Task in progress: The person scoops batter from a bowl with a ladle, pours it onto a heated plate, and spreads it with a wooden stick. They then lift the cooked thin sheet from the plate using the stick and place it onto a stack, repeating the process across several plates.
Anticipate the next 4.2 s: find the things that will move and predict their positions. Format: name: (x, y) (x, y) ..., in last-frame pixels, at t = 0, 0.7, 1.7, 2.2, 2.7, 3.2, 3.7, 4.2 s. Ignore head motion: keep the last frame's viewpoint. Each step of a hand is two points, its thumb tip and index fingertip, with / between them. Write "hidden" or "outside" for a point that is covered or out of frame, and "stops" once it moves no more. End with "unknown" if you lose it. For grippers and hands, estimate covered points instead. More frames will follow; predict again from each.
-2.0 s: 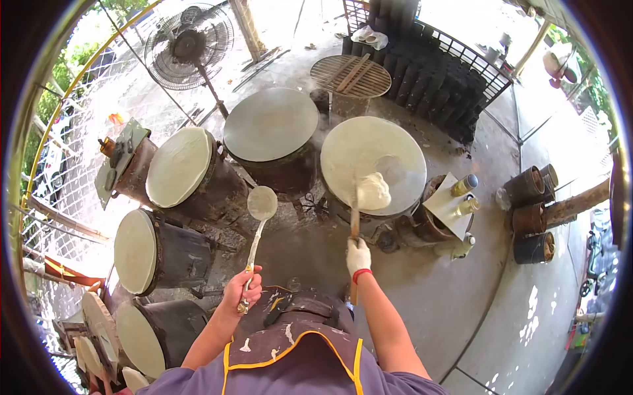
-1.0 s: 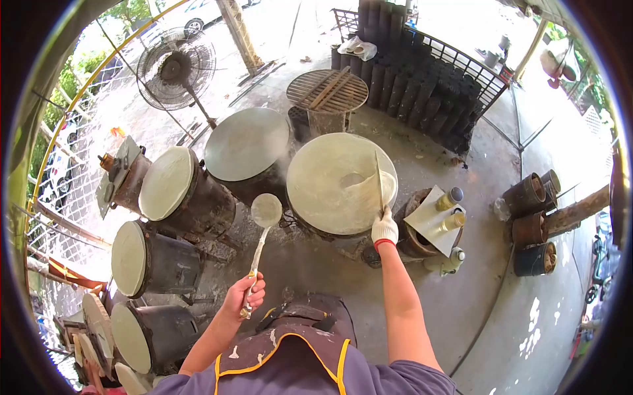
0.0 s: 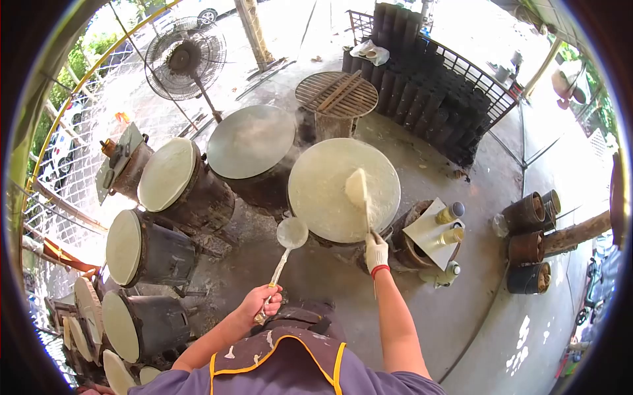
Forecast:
long-handled metal ladle: (283, 262) (319, 225) (249, 119) (237, 115) (221, 115) (202, 124) (193, 137) (175, 141)
flat wooden spreading stick: (370, 229) (340, 248) (276, 157) (270, 146) (252, 140) (262, 138) (239, 133) (246, 128)
left hand: (275, 288)/(279, 290) (325, 255)/(320, 257) (245, 143)/(245, 142) (222, 133)/(225, 128) (204, 134)/(209, 123) (180, 145)/(188, 135) (174, 163)/(179, 151) (173, 163)/(174, 159)
right hand: (371, 233)/(371, 227) (342, 260)/(339, 255) (273, 163)/(281, 160) (264, 150)/(271, 151) (250, 140)/(256, 140) (258, 142)/(263, 142) (243, 135)/(246, 135) (252, 127)/(254, 130)

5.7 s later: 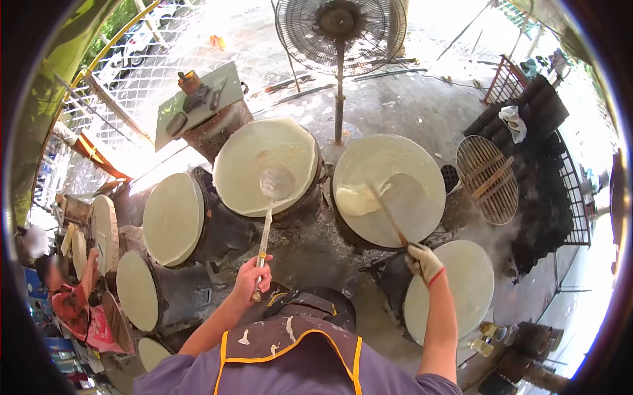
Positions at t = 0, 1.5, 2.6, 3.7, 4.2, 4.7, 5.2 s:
long-handled metal ladle: (268, 223) (253, 267) (279, 244) (324, 278) (354, 226) (340, 250) (208, 281)
flat wooden spreading stick: (399, 234) (380, 272) (412, 244) (418, 225) (407, 281) (405, 253) (338, 262)
left hand: (265, 270)/(270, 258) (250, 311)/(255, 300) (272, 293)/(275, 283) (332, 305)/(330, 296) (356, 259)/(351, 261) (339, 278)/(337, 280) (219, 308)/(221, 303)
right hand: (410, 247)/(408, 251) (374, 275)/(371, 276) (411, 245)/(419, 237) (416, 229)/(413, 222) (413, 269)/(407, 272) (402, 254)/(404, 248) (339, 273)/(339, 263)

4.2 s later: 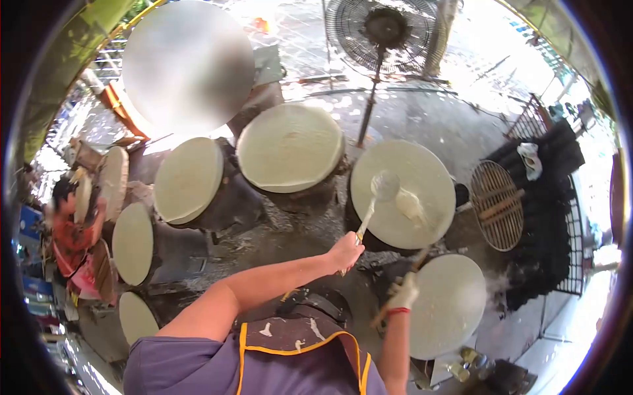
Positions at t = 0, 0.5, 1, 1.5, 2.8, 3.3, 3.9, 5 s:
long-handled metal ladle: (368, 215) (355, 229) (216, 238) (126, 220) (156, 194) (171, 191) (245, 178) (165, 353)
flat wooden spreading stick: (405, 282) (408, 255) (344, 249) (210, 146) (336, 160) (339, 122) (509, 171) (226, 254)
thin round cooked sheet: (188, 180) (188, 180) (188, 180) (188, 180) (289, 149) (291, 136) (526, 173) hidden
left hand: (364, 246)/(358, 248) (348, 256)/(346, 258) (220, 267)/(223, 263) (130, 237)/(133, 234) (158, 214)/(162, 211) (170, 212)/(174, 210) (240, 201)/(245, 199) (179, 361)/(183, 359)
right hand: (413, 272)/(406, 274) (405, 255)/(408, 250) (343, 260)/(345, 251) (204, 150)/(213, 153) (323, 145)/(334, 147) (323, 123)/(328, 124) (514, 179)/(517, 176) (247, 262)/(237, 248)

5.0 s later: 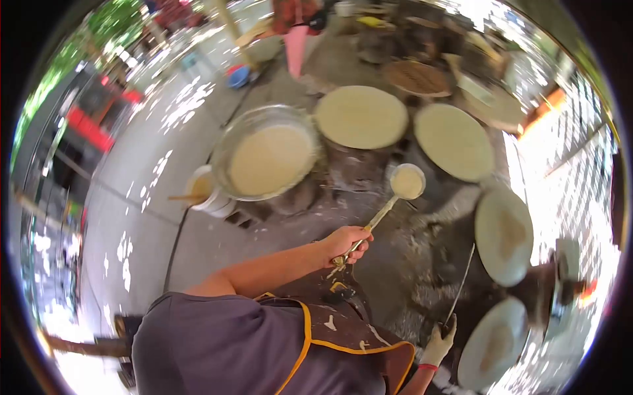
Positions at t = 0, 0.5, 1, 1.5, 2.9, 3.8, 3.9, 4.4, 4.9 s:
long-handled metal ladle: (381, 214) (245, 176) (256, 168) (212, 65) (524, 365) (530, 339) (535, 335) (538, 320) (532, 301)
flat wooden spreading stick: (453, 309) (291, 163) (271, 161) (237, 65) (466, 392) (493, 370) (475, 373) (509, 357) (491, 377)
left hand: (367, 233)/(369, 241) (248, 189)/(246, 193) (261, 180)/(260, 184) (212, 84)/(211, 87) (505, 363)/(507, 359) (524, 324)/(527, 324) (528, 318)/(531, 319) (532, 292)/(538, 304) (525, 277)/(531, 284)
right hand: (440, 332)/(454, 322) (300, 167)/(302, 162) (278, 162)/(278, 165) (239, 70)/(238, 74) (465, 394)/(466, 394) (494, 369)/(492, 369) (480, 370)/(477, 371) (506, 359)/(503, 358) (490, 377)/(488, 375)

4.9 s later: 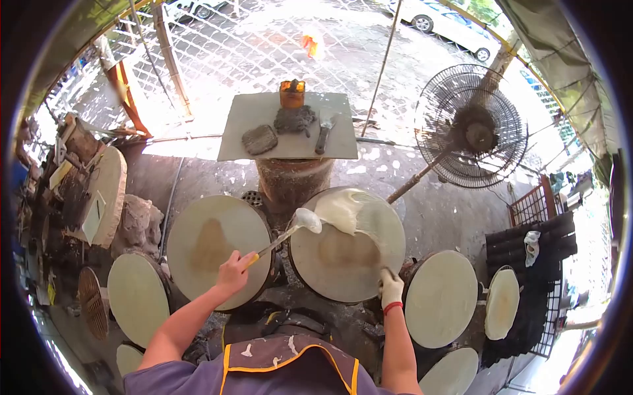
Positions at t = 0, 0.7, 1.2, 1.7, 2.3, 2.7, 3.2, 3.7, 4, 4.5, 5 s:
long-handled metal ladle: (280, 240) (261, 251) (300, 293) (310, 312) (278, 304) (193, 293) (192, 327) (267, 364) (309, 368) (308, 357) (300, 347)
flat wooden spreading stick: (383, 262) (377, 249) (388, 239) (362, 274) (341, 323) (296, 307) (322, 316) (366, 317) (381, 302) (400, 282) (386, 290)
left hand: (247, 269)/(256, 253) (270, 294)/(266, 287) (294, 336)/(287, 326) (302, 355)/(296, 345) (262, 345)/(259, 331) (199, 340)/(203, 330) (202, 366)/(202, 355) outside/(277, 386) outside/(313, 393) (308, 390)/(308, 382) (298, 375)/(299, 369)
right hand: (381, 269)/(379, 265) (381, 255)/(377, 253) (391, 238)/(386, 237) (377, 275)/(372, 276) (339, 324)/(338, 317) (289, 308)/(291, 304) (317, 318)/(320, 316) (363, 324)/(364, 321) (379, 311)/(378, 309) (399, 285)/(402, 275) (384, 301)/(384, 293)

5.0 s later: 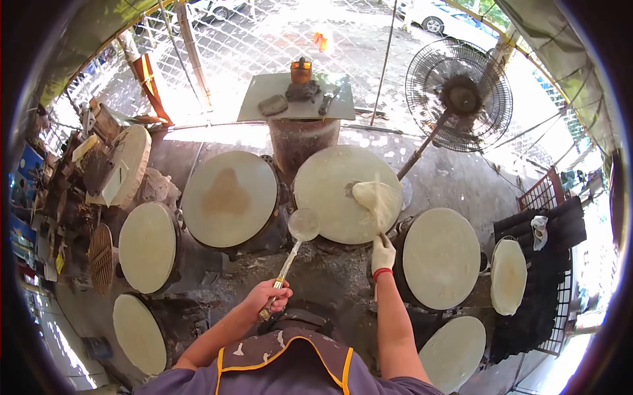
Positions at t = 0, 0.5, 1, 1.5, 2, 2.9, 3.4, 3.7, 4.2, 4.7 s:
long-handled metal ladle: (290, 259) (312, 269) (313, 232) (314, 220) (228, 197) (201, 180) (180, 184) (169, 195) (162, 204) (141, 219)
flat wooden spreading stick: (381, 229) (376, 225) (385, 249) (370, 242) (347, 226) (239, 204) (243, 198) (236, 194) (218, 191) (220, 193)
left hand: (284, 291)/(286, 286) (306, 291)/(307, 292) (318, 259)/(314, 260) (308, 260)/(311, 260) (233, 237)/(235, 231) (191, 204)/(192, 195) (166, 211)/(170, 196) (155, 223)/(159, 209) (156, 237)/(154, 226) (155, 243)/(157, 241)
right hand: (379, 239)/(379, 233) (377, 230)/(377, 226) (387, 256)/(382, 256) (369, 245)/(368, 241) (346, 235)/(348, 227) (236, 207)/(243, 205) (237, 200)/(243, 199) (236, 198)/(241, 196) (221, 196)/(223, 193) (230, 194)/(232, 194)

